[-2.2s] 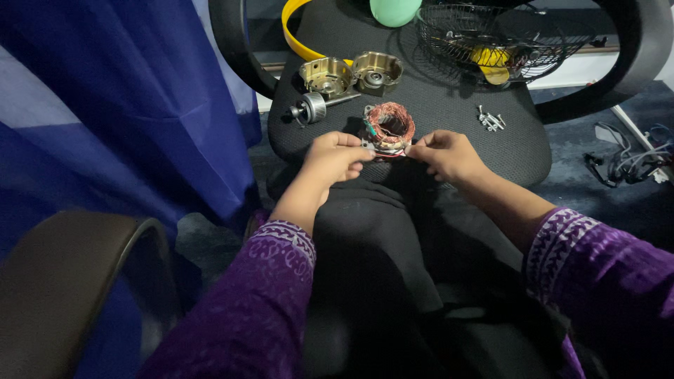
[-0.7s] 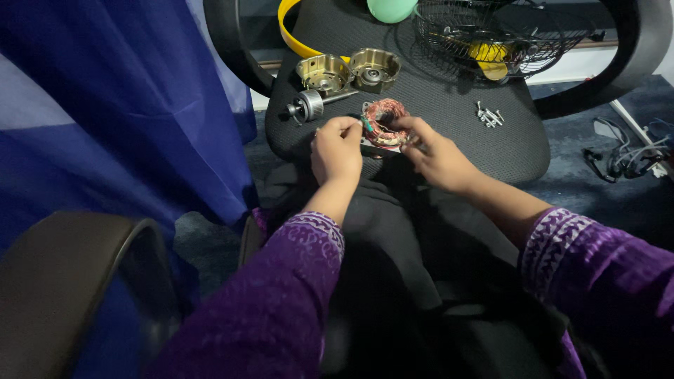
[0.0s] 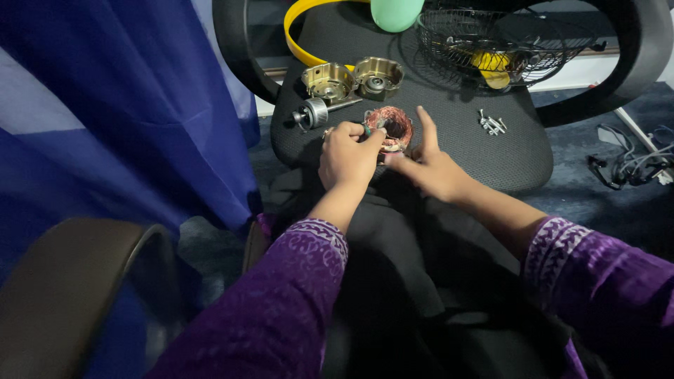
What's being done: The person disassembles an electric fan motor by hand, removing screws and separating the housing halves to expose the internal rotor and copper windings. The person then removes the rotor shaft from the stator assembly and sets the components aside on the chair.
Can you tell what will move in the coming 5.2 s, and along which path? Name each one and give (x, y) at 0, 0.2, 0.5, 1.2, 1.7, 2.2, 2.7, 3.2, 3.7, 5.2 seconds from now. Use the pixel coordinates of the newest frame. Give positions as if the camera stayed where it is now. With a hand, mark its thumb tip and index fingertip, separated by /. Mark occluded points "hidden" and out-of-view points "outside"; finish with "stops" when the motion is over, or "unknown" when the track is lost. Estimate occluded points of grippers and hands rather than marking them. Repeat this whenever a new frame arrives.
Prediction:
stator with copper windings: (389, 131) (393, 131) (391, 135) (421, 133) stops
metal rotor with shaft: (315, 113) (315, 113) (315, 113) (315, 113) (315, 113) (323, 112) (331, 118) (335, 125) (357, 152) (376, 121)
left hand: (382, 133)/(362, 134) (386, 133)/(367, 133) (383, 138)/(362, 137) (420, 136)/(396, 139) (424, 142)/(395, 138) (334, 133)/(309, 105) (336, 136)/(314, 113) (335, 143)/(321, 114) (340, 114)/(333, 103) (384, 135)/(372, 115)
right hand: (393, 160)/(424, 108) (401, 139)/(420, 122) (400, 142)/(411, 139) (434, 135)/(427, 148) (438, 139)/(428, 161) (437, 140)/(429, 166) (440, 140)/(432, 159) stops

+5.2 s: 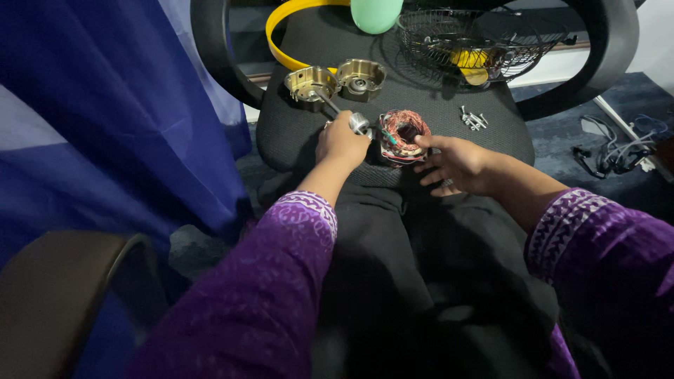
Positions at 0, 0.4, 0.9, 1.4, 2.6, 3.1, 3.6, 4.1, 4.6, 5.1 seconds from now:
left hand: (365, 137)/(353, 118) (365, 131)/(350, 116) (365, 133)/(350, 111) (411, 165)/(392, 113) (412, 171)/(394, 172) (410, 172)/(397, 175) (424, 171)/(415, 178) (396, 167)/(385, 175) (381, 146)/(374, 150) (383, 140)/(374, 136)

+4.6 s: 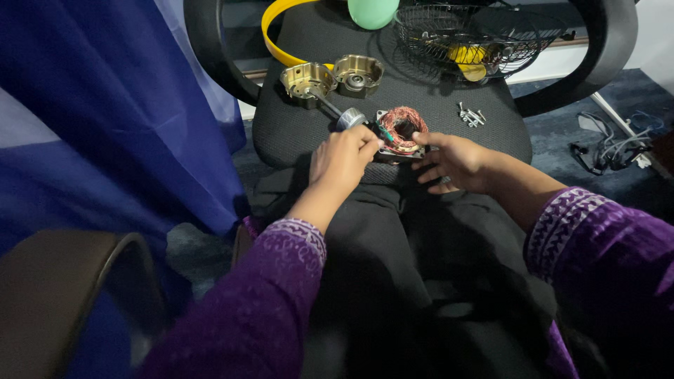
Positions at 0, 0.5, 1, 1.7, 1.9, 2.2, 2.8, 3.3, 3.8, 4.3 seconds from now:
left hand: (380, 141)/(374, 145) (383, 135)/(374, 131) (382, 138)/(375, 140) (409, 133)/(381, 139) (399, 131)/(381, 141) (389, 134)/(378, 151) (359, 128)/(348, 108) (348, 140)/(367, 115) (347, 136)/(353, 113) (358, 141)/(364, 123)
right hand: (417, 134)/(413, 151) (419, 134)/(415, 148) (419, 133)/(413, 151) (422, 133)/(412, 154) (417, 133)/(412, 152) (414, 128)/(423, 134) (413, 128)/(413, 102) stops

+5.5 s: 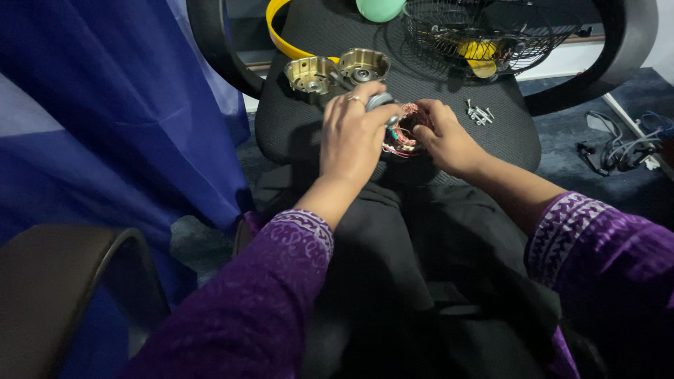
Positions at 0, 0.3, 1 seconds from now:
stator with copper windings: (406, 131) (410, 134) (419, 143)
metal rotor with shaft: (380, 105) (426, 106) (415, 121)
left hand: (386, 123)/(397, 110) (420, 128)/(436, 117) (415, 137)/(426, 122)
right hand: (417, 130)/(419, 106) (421, 130)/(417, 111) (432, 105)/(425, 104)

